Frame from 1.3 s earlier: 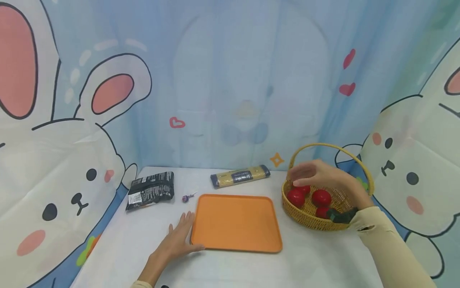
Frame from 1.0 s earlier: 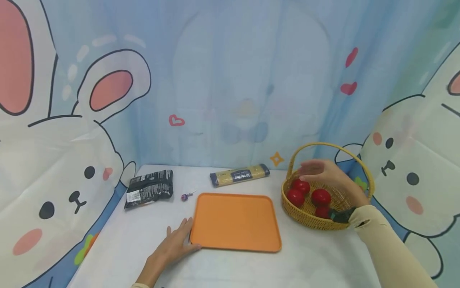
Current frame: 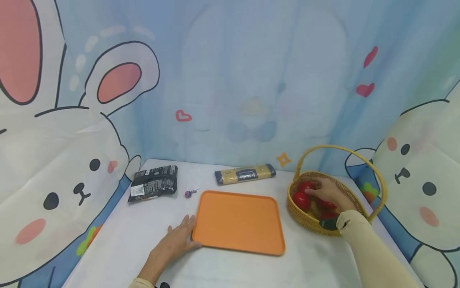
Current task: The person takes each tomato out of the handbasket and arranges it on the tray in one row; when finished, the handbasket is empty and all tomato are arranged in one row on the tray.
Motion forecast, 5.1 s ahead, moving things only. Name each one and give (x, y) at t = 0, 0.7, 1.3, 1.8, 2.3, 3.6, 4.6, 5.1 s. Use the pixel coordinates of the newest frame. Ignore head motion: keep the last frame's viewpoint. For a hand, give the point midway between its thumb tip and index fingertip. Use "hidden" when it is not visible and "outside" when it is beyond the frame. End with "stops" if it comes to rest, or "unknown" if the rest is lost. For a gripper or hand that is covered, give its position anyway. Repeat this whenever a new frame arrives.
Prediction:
red tomato: (307, 188) (308, 184) (308, 190) (313, 186) (300, 189) (217, 214) (208, 213) (207, 213)
right hand: (319, 184) (315, 183) (316, 188) (321, 186) (300, 188) (228, 213) (218, 210) (245, 207)

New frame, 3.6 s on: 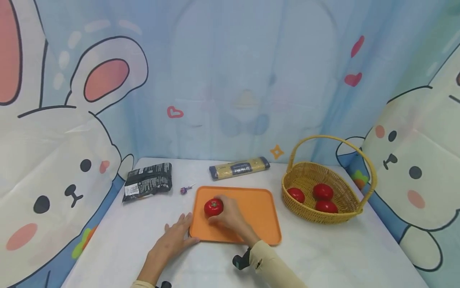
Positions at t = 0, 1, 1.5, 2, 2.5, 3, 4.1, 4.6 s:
red tomato: (213, 208) (204, 208) stops
red tomato: (323, 192) (323, 192) (323, 192) (323, 192) (323, 192) (317, 189) (316, 178) (295, 177)
right hand: (224, 207) (215, 205) (241, 200) (310, 167) (325, 175) (323, 187) (317, 174) (303, 169)

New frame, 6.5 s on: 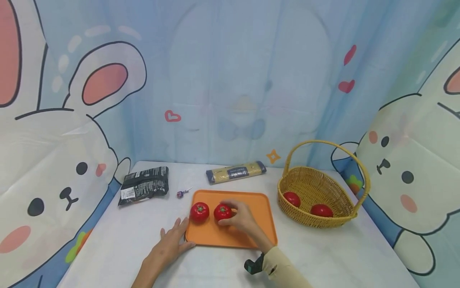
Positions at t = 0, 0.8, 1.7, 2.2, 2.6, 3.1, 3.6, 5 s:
red tomato: (291, 199) (291, 199) (291, 198) (300, 193) (300, 193) (300, 197) (301, 196) (269, 194)
right hand: (232, 209) (233, 204) (301, 188) (316, 181) (310, 185) (308, 194) (309, 192) (272, 193)

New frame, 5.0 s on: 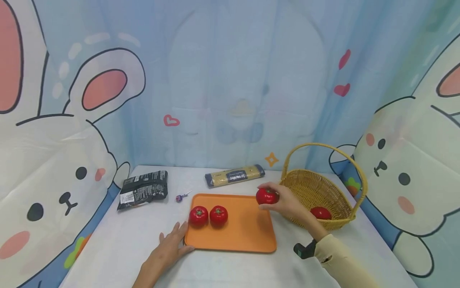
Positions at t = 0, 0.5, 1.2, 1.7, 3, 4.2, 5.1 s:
red tomato: (267, 197) (250, 205) (238, 214) stops
red tomato: (321, 214) (321, 214) (321, 214) (321, 214) hidden (304, 199) (292, 194)
right hand: (270, 196) (256, 203) (245, 215) (245, 216) unknown

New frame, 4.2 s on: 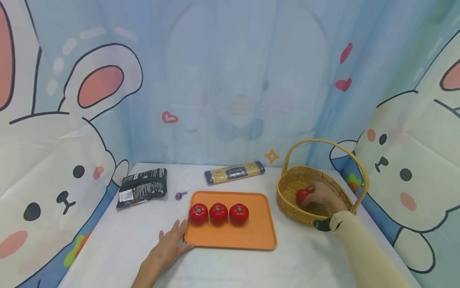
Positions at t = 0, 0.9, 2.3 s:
red tomato: (305, 196) (292, 191) (260, 210)
right hand: (316, 195) (300, 191) (272, 209)

